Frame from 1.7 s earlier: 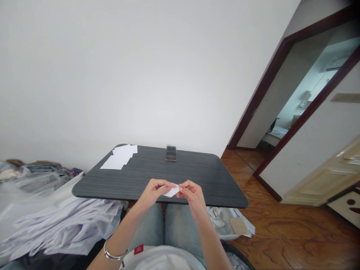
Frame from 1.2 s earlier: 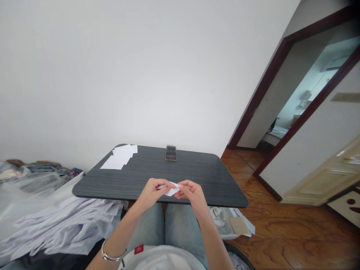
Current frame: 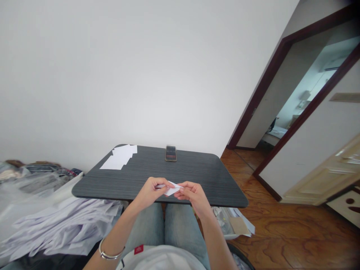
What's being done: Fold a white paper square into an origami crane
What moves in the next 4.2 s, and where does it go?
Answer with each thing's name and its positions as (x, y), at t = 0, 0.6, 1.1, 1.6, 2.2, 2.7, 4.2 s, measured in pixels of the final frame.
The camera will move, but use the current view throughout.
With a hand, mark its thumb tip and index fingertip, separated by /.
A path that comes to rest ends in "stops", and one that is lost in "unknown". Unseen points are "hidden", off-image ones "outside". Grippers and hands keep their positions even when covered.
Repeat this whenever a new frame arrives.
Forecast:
left hand: (171, 187)/(175, 189) (171, 188)/(174, 189) (171, 188)/(175, 186) (172, 188)/(175, 188) (172, 189)/(176, 190) (172, 188)/(172, 190) (171, 181)/(165, 185)
right hand: (179, 188)/(176, 187) (181, 188)/(177, 188) (182, 187)/(179, 184) (181, 188)/(179, 188) (180, 187)/(179, 193) (180, 189)/(180, 195) (176, 186)/(175, 190)

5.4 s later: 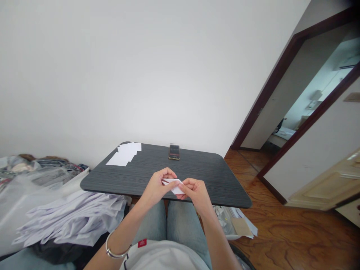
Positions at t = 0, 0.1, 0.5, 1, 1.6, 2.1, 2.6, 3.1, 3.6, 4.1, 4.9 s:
left hand: (180, 182)/(176, 180) (179, 181)/(175, 179) (175, 176)/(171, 176) (175, 177)/(171, 175) (175, 177)/(171, 175) (176, 177)/(172, 175) (177, 179)/(174, 175) (176, 179)/(174, 175) (178, 181)/(176, 174) (177, 181)/(176, 172) (179, 183)/(177, 173)
right hand: (178, 184)/(178, 189) (180, 183)/(179, 188) (184, 182)/(181, 187) (187, 182)/(184, 188) (189, 181)/(186, 186) (187, 184)/(185, 190) (183, 185)/(184, 190) (182, 184)/(184, 190) (180, 184)/(181, 191) (182, 182)/(183, 188) (180, 183)/(185, 189)

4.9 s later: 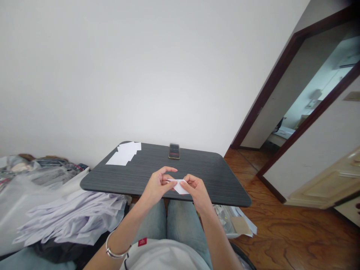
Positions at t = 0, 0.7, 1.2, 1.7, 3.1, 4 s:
folded white origami paper: (179, 186) (177, 185) (176, 182) (176, 177) (180, 184) (181, 186)
left hand: (179, 183)/(177, 172) (177, 179)/(173, 168) (174, 176)/(170, 165) (170, 172)/(168, 165) (177, 184)/(179, 181) (178, 182)/(178, 183)
right hand: (180, 182)/(185, 188) (180, 183)/(181, 188) (184, 184)/(183, 188) (184, 183)/(179, 182) (181, 183)/(180, 182) (184, 184)/(184, 186)

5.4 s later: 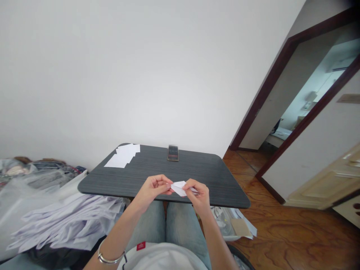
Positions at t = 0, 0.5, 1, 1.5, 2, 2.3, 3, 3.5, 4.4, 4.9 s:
left hand: (172, 186)/(173, 185) (171, 183)/(172, 185) (175, 182)/(175, 184) (175, 183)/(176, 183) (175, 182)/(174, 177) (175, 185)/(173, 177) (170, 179)/(171, 170) (173, 181)/(173, 173) (175, 182)/(172, 171) (176, 183)/(173, 174)
right hand: (185, 189)/(183, 192) (186, 189)/(183, 193) (186, 189)/(182, 193) (187, 187)/(182, 191) (180, 186)/(182, 185) stops

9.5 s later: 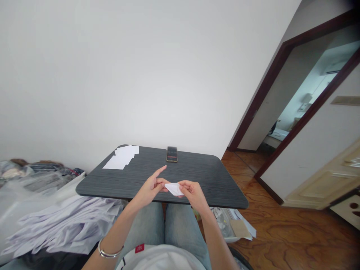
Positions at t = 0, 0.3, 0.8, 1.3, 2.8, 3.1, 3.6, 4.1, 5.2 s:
folded white origami paper: (174, 188) (172, 190) (172, 190) (174, 185) (178, 180) stops
left hand: (168, 183)/(167, 167) (172, 187)/(172, 171) (168, 188)/(170, 171) (171, 184)/(169, 185) (171, 186)/(171, 186) (170, 183)/(171, 186) (171, 181)/(170, 183) (172, 183)/(170, 185) (173, 181)/(172, 183)

